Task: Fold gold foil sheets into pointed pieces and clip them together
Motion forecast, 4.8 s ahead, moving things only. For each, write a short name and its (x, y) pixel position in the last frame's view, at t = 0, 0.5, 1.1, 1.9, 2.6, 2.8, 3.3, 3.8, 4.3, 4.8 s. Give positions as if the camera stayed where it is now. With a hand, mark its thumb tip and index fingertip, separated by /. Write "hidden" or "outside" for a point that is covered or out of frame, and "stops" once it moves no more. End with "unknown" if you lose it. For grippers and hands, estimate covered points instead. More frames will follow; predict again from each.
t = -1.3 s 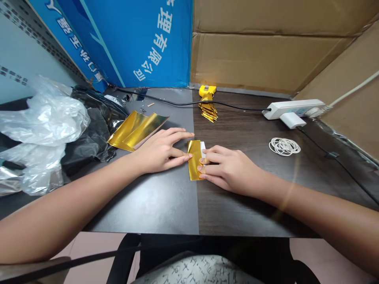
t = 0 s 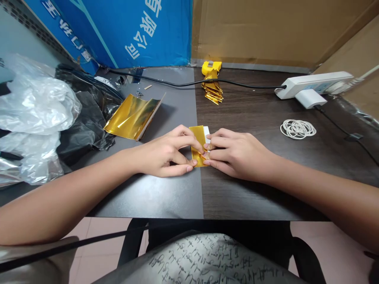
folded gold foil sheet with white edge: (200, 146) (201, 146) (204, 149) (203, 150) (201, 161) (202, 161) (206, 163) stops
left hand: (193, 169)/(190, 174) (194, 159)/(202, 157) (193, 160)/(198, 155) (193, 153)/(185, 145) (187, 152)/(186, 149) (191, 156)/(188, 153) (195, 151)/(195, 149) (195, 156)/(198, 153) (193, 159)/(195, 158) (192, 158)/(189, 162)
right hand: (206, 160)/(209, 160) (209, 160)/(208, 160) (216, 160)/(207, 156) (206, 156)/(203, 155) (204, 161)/(199, 157) (205, 163)/(205, 161) (208, 161)/(206, 159) (208, 160)/(201, 150) (207, 160)/(201, 154) (212, 162)/(199, 160)

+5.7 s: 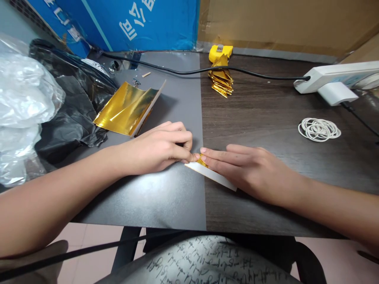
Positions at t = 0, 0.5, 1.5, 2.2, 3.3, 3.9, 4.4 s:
folded gold foil sheet with white edge: (211, 170) (210, 169) (210, 169) (213, 167) (214, 169) (216, 181) (213, 178)
left hand: (190, 156)/(191, 164) (191, 158)/(191, 164) (184, 157)/(187, 166) (196, 168)/(195, 165) (191, 169)/(189, 167) (188, 169)/(195, 160) (212, 226)/(215, 197)
right hand: (222, 167)/(202, 161) (221, 167)/(203, 160) (219, 169)/(202, 162) (214, 164)/(206, 156) (221, 169)/(202, 166) (224, 176)/(205, 172) (221, 185)/(210, 176)

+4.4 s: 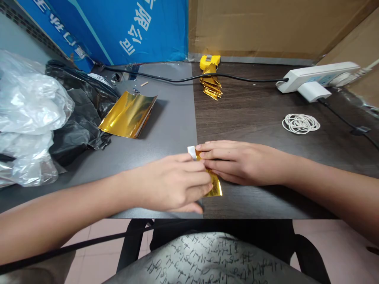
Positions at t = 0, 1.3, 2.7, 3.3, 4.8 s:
folded gold foil sheet with white edge: (207, 170) (201, 163) (197, 163) (197, 163) (201, 164)
left hand: (206, 212)/(209, 187) (193, 171)/(186, 172) (187, 163)/(180, 168) (186, 162)/(178, 167) (190, 187)/(188, 171)
right hand: (213, 175)/(204, 169) (200, 178)/(206, 177) (200, 167)/(209, 174) (201, 166)/(209, 173) (208, 178)/(199, 175)

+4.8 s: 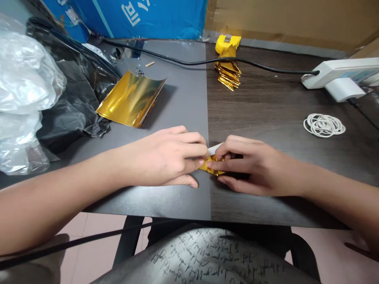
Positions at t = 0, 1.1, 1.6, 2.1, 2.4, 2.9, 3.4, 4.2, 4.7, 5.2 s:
folded gold foil sheet with white edge: (213, 162) (216, 156) (210, 187) (212, 164) (214, 164) stops
left hand: (200, 187)/(196, 168) (200, 184)/(197, 173) (215, 223)/(190, 226) (213, 191)/(210, 191) (214, 191)/(209, 189) (213, 189)/(207, 189) (210, 186)/(207, 189) (210, 188)/(209, 191) (211, 188)/(209, 191) (208, 185)/(207, 190)
right hand: (220, 178)/(210, 174) (230, 179)/(219, 174) (223, 220)/(234, 212) (220, 184)/(217, 187) (229, 199)/(220, 197) (233, 205)/(216, 197) (234, 204)/(218, 195) (234, 204)/(217, 196) (233, 204)/(219, 197) (235, 205)/(220, 199)

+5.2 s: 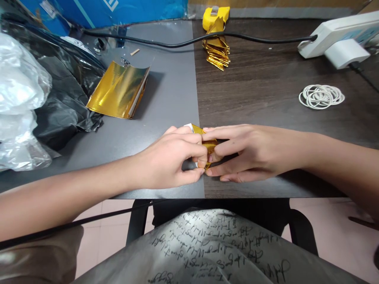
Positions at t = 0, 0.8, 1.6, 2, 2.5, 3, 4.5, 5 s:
folded gold foil sheet with white edge: (206, 146) (206, 146) (205, 146) (204, 146) (205, 145) (202, 145) (192, 123) (191, 122)
left hand: (199, 167)/(198, 171) (199, 166)/(198, 171) (199, 167)/(197, 170) (194, 164)/(196, 168) (201, 178)/(195, 172) (200, 178)/(197, 168) (187, 131)/(195, 130) (188, 134)/(201, 119)
right hand: (224, 181)/(210, 178) (224, 184)/(211, 178) (223, 185)/(208, 178) (220, 184)/(208, 177) (221, 180)/(205, 174) (219, 182)/(205, 175) (217, 124)/(207, 109) (215, 120)/(204, 107)

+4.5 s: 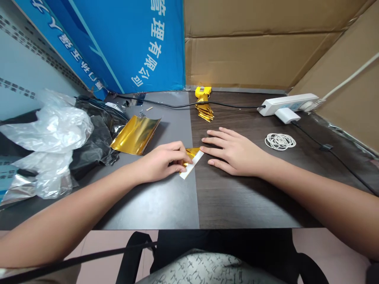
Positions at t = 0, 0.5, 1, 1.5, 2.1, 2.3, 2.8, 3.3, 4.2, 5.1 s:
folded gold foil sheet with white edge: (189, 160) (189, 159) (190, 160) (189, 161) (195, 191) (197, 197) (192, 179) stops
left hand: (185, 166)/(191, 165) (186, 168)/(196, 156) (186, 166)/(192, 160) (187, 166)/(194, 159) (197, 199)/(196, 189) (201, 211)/(196, 198) (194, 189)/(195, 177) (190, 193)/(196, 178) stops
right hand: (208, 161)/(200, 149) (207, 158)/(198, 147) (209, 156)/(200, 150) (205, 170)/(197, 163) (200, 237)/(198, 213) (200, 221)/(217, 229) (197, 200)/(200, 201) (198, 198)/(199, 202) (200, 202)/(202, 203) (201, 206)/(203, 203)

